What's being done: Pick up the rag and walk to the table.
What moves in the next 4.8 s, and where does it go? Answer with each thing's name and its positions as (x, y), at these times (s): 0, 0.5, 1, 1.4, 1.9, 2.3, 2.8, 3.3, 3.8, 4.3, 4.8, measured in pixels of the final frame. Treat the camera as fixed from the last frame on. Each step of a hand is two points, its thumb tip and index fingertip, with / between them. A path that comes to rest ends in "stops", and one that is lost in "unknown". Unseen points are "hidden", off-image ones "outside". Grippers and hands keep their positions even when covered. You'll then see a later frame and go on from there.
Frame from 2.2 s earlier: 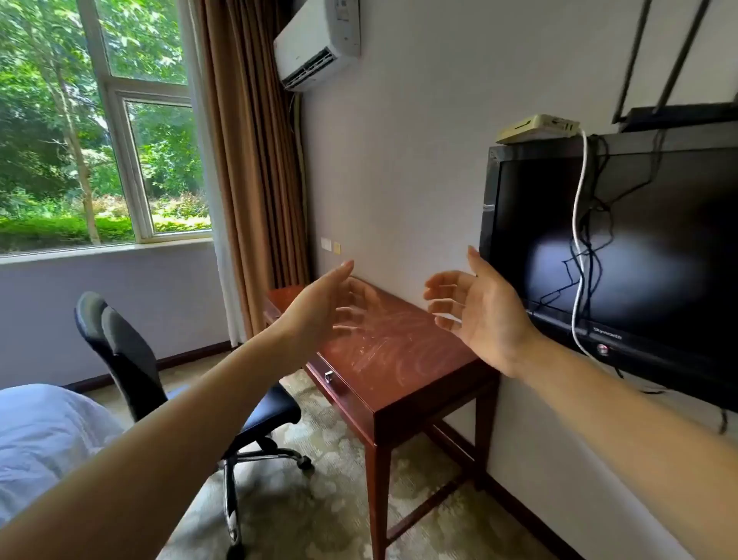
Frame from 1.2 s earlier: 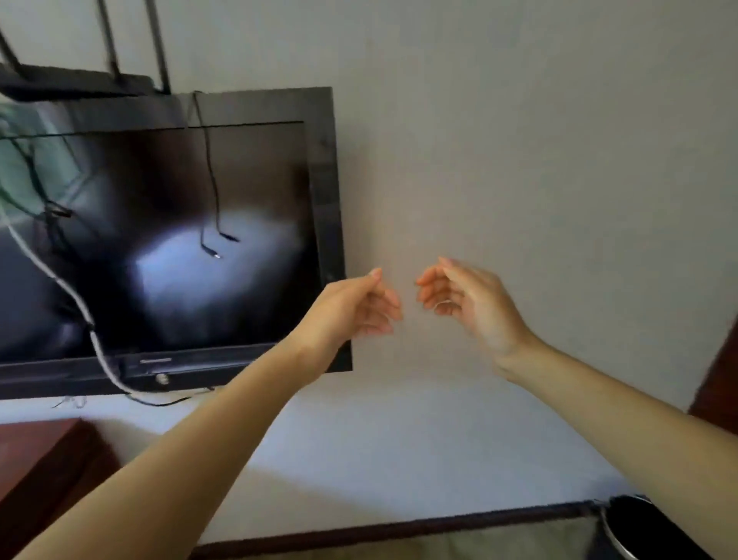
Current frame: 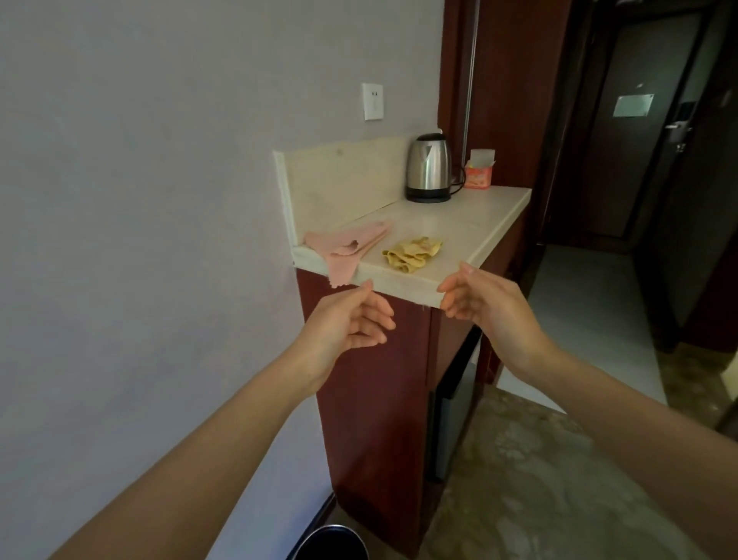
yellow rag: (412, 254) (412, 254) (412, 250) (413, 262) outside hidden hidden hidden hidden hidden hidden
left hand: (371, 281)/(392, 314) (404, 246)/(391, 226) (405, 253)/(402, 250) (402, 272)/(401, 252) outside/(352, 544) unknown
right hand: (458, 265)/(436, 291) (428, 240)/(424, 242) (413, 249)/(406, 237) (417, 269)/(408, 252) (369, 545)/(335, 523) unknown

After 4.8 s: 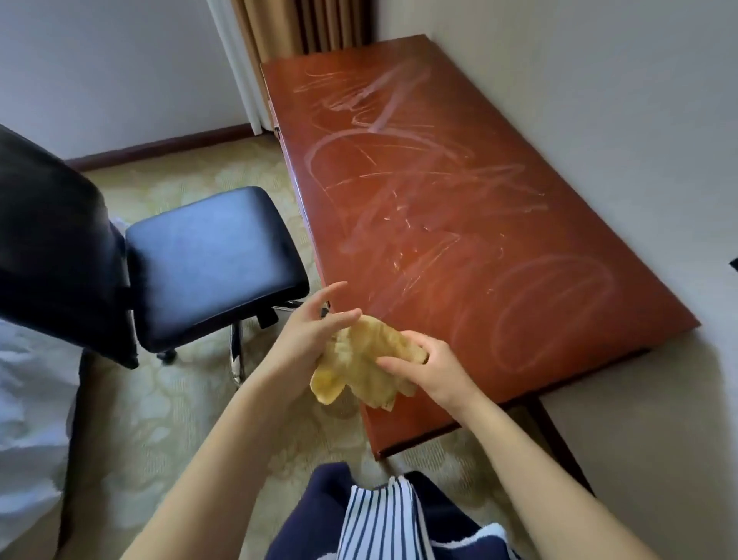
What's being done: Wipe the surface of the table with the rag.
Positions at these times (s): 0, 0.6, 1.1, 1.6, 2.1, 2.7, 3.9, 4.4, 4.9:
yellow rag: (366, 361) (402, 301) (387, 324) (398, 340) (427, 334) (439, 333) (448, 362) (411, 346) (451, 388)
left hand: (367, 313)/(359, 284) (382, 284)/(381, 289) (375, 308)/(377, 301) (347, 327)/(346, 318) (416, 361)/(376, 319) (390, 325)/(377, 342) (386, 391)/(395, 373) (380, 427)/(346, 349) (344, 419)/(353, 354)
right hand: (375, 363)/(378, 349) (414, 297)/(413, 294) (406, 350)/(398, 336) (439, 313)/(425, 316) (413, 297)/(403, 307) (464, 323)/(459, 327) (421, 397)/(431, 375) (380, 353)/(391, 323) (437, 418)/(426, 378)

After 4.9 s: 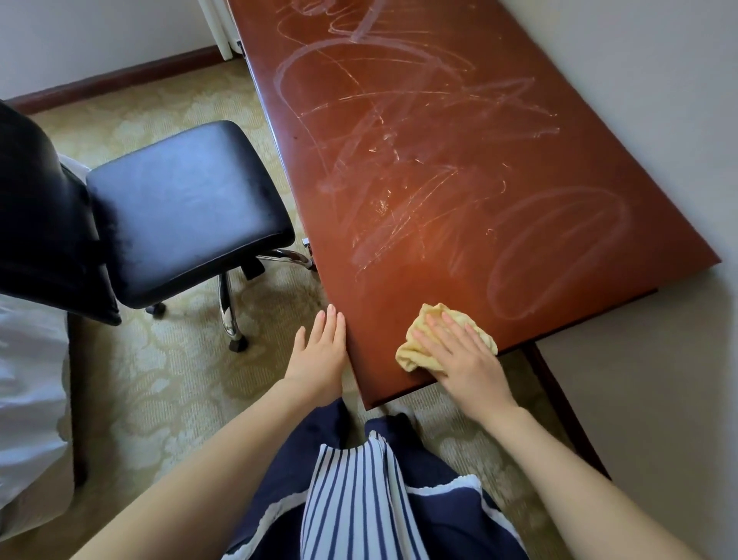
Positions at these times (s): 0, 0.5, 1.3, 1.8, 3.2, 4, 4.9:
yellow rag: (444, 339) (392, 271) (503, 333) (444, 301) (485, 279) (552, 233) (625, 266)
left hand: (329, 376)/(336, 308) (314, 371)/(309, 312) (385, 352)/(357, 297) (376, 332)/(359, 287) (459, 354)/(410, 275) (461, 351)/(411, 274) (469, 338)/(410, 272)
right hand: (429, 371)/(417, 331) (363, 278)/(364, 252) (499, 359)/(475, 323) (413, 306)/(413, 279) (474, 302)/(449, 277) (527, 231)/(529, 212) (613, 278)/(609, 256)

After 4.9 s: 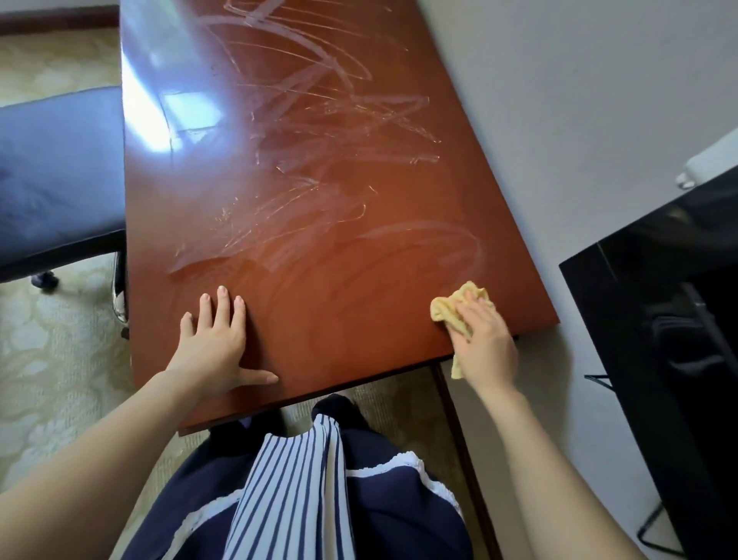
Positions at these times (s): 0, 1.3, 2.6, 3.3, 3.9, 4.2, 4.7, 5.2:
yellow rag: (465, 316) (522, 291) (498, 240) (397, 289) (506, 255) (423, 245) (428, 325) (479, 279)
left hand: (281, 376)/(236, 293) (337, 347)/(332, 266) (332, 357)/(329, 266) (331, 357)/(328, 266) (332, 358)/(326, 264) (331, 357)/(327, 265) (331, 356)/(328, 266) (334, 347)/(325, 268)
right hand: (451, 327)/(453, 303) (507, 274)/(521, 265) (482, 227)/(494, 217) (375, 303)/(371, 274) (492, 244)/(504, 235) (402, 243)/(408, 221) (422, 348)/(420, 310) (464, 272)/(476, 255)

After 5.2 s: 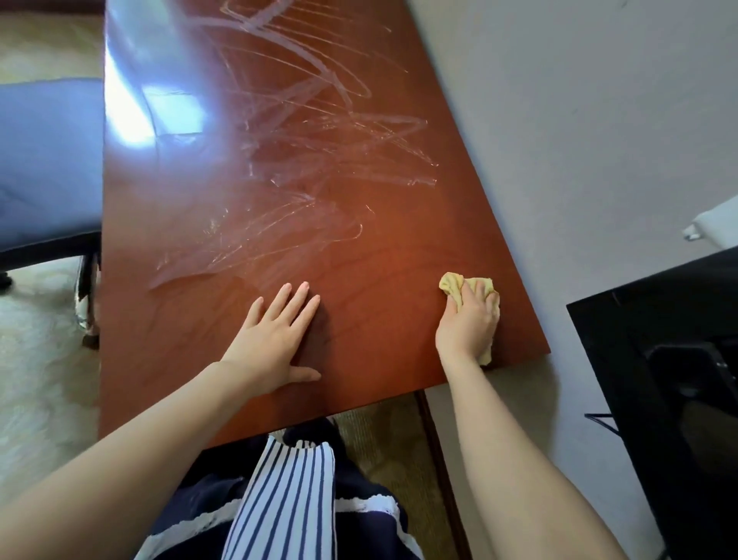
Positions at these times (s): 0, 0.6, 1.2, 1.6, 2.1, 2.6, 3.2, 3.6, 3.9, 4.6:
yellow rag: (470, 304) (308, 376) (241, 268) (233, 367) (257, 296) (153, 276) (268, 331) (327, 247) (291, 331) (392, 240)
left hand: (322, 373)/(316, 288) (189, 406)/(105, 326) (190, 414)/(98, 334) (185, 412)/(97, 332) (169, 404)/(94, 316) (165, 406)/(87, 316) (166, 408)/(90, 317) (165, 408)/(93, 315) (179, 348)/(113, 285) (207, 322)/(131, 253)
right hand: (456, 296)/(468, 280) (304, 398)/(270, 380) (224, 283)/(209, 260) (230, 393)/(194, 384) (271, 301)/(238, 292) (135, 291)/(113, 271) (282, 325)/(250, 331) (315, 249)/(312, 227) (286, 356)/(255, 325) (380, 234)/(387, 217)

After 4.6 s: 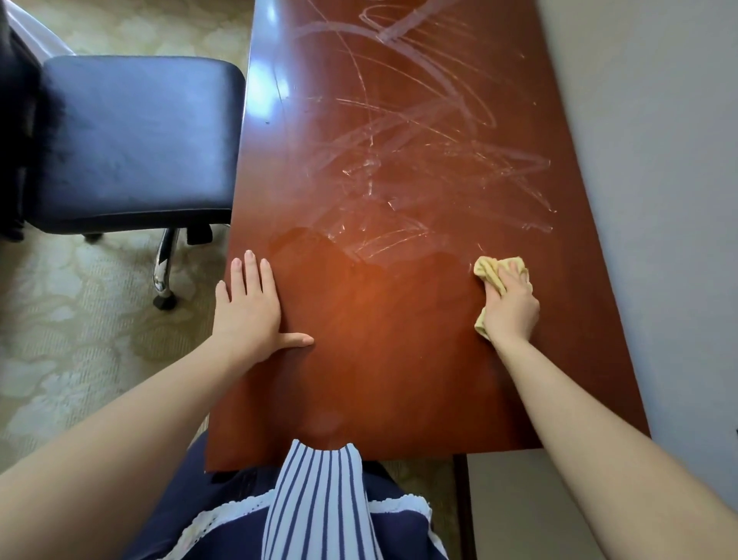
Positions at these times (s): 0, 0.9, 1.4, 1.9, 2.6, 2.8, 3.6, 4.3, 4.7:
yellow rag: (502, 288) (412, 327) (419, 228) (336, 310) (509, 245) (445, 216) (370, 356) (276, 199) (258, 301)
left hand: (315, 337)/(259, 257) (316, 334)/(260, 254) (318, 334)/(262, 253) (312, 333)/(259, 253) (318, 335)/(262, 254) (318, 335)/(262, 253) (270, 377)/(216, 284) (242, 391)/(214, 284) (237, 388)/(212, 292)
right hand: (492, 279)/(500, 262) (425, 344)/(396, 317) (405, 228)/(404, 206) (329, 330)/(307, 306) (498, 236)/(505, 221) (433, 211)/(435, 193) (391, 371)/(346, 366) (270, 205)/(261, 182) (252, 326)/(226, 297)

